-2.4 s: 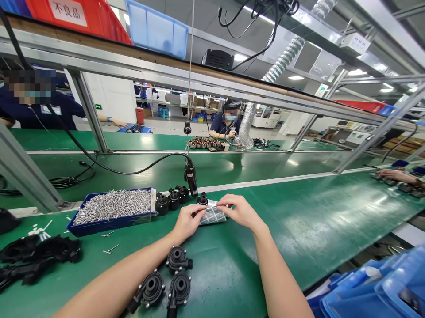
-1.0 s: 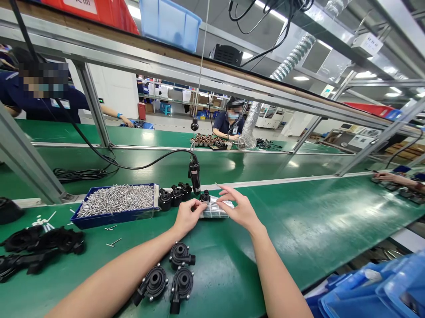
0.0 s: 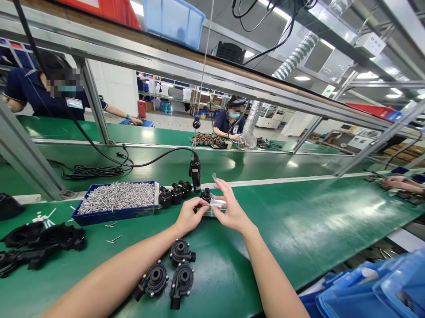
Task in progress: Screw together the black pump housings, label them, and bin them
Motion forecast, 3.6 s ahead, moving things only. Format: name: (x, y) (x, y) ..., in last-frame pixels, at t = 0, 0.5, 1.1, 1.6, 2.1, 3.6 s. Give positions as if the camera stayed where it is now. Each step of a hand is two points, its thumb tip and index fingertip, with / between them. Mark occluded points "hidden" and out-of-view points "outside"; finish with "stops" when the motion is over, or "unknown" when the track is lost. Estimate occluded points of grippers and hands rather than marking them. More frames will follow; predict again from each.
curled white label sheet: (215, 208) (215, 208) (215, 213) (227, 213) (234, 214) (234, 214)
black pump housing with screws: (207, 195) (207, 195) (207, 195) (207, 195) (209, 205) (180, 217)
left hand: (208, 205)/(208, 208) (208, 206)/(211, 204) (199, 204)/(204, 185) (205, 210)/(201, 183) (192, 212)/(195, 186) (182, 224)/(183, 198)
right hand: (214, 205)/(214, 180) (216, 202)/(217, 179) (212, 196)/(222, 175) (216, 199)/(223, 177) (205, 201)/(213, 179) (187, 219)/(196, 192)

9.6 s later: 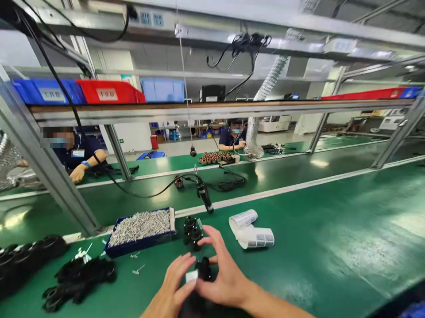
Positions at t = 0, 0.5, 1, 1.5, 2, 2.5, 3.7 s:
black pump housing with screws: (203, 272) (181, 265) (182, 264) (182, 264) (181, 263) (184, 275) (189, 307)
black pump housing with screws: (194, 237) (194, 237) (194, 237) (194, 237) (194, 237) (194, 237) (185, 263)
small silver label: (192, 276) (194, 258) (186, 275) (186, 276) (183, 274) hidden hidden
small silver label: hidden hidden (191, 239) (190, 239) (192, 244) (185, 239) (187, 264)
left hand: (192, 297)/(191, 272) (184, 274)/(177, 244) (188, 271)/(181, 247) (187, 270)/(182, 246) (186, 271)/(179, 247) (199, 306)/(177, 246) (185, 268)/(179, 242)
right hand: (195, 285)/(199, 230) (196, 248)/(200, 233) (186, 264)/(192, 242) (188, 266)/(192, 244) (190, 268)/(190, 244) (185, 301)/(185, 239) (187, 253)/(196, 265)

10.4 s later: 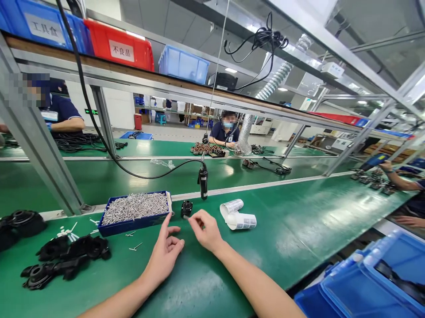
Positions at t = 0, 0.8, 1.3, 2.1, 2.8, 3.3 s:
black pump housing with screws: (187, 209) (182, 242) (178, 237) stops
small silver label: (171, 209) (187, 206) (184, 232) (178, 241) stops
left hand: (182, 238)/(173, 216) (184, 250)/(185, 227) (181, 245)/(178, 224) (182, 241)/(176, 224) stops
right hand: (191, 218)/(190, 220) (180, 240)/(185, 211) (187, 224)/(190, 232) (179, 232)/(187, 240) (178, 234)/(185, 240) (178, 237)/(184, 242)

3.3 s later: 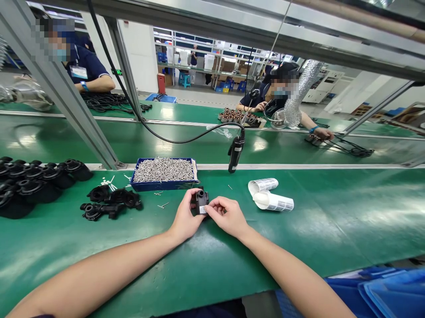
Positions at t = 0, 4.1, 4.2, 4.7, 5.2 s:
black pump housing without screws: hidden outside outside (8, 204) (66, 243)
black pump housing without screws: hidden hidden hidden outside (43, 249)
left hand: (207, 210)/(201, 193) outside/(3, 179) outside/(3, 182) (5, 217)/(7, 189) (45, 251)/(54, 231)
right hand: (203, 207)/(209, 211) (229, 167)/(224, 174) (218, 177)/(217, 180) (205, 192)/(204, 196) (199, 197)/(200, 203)

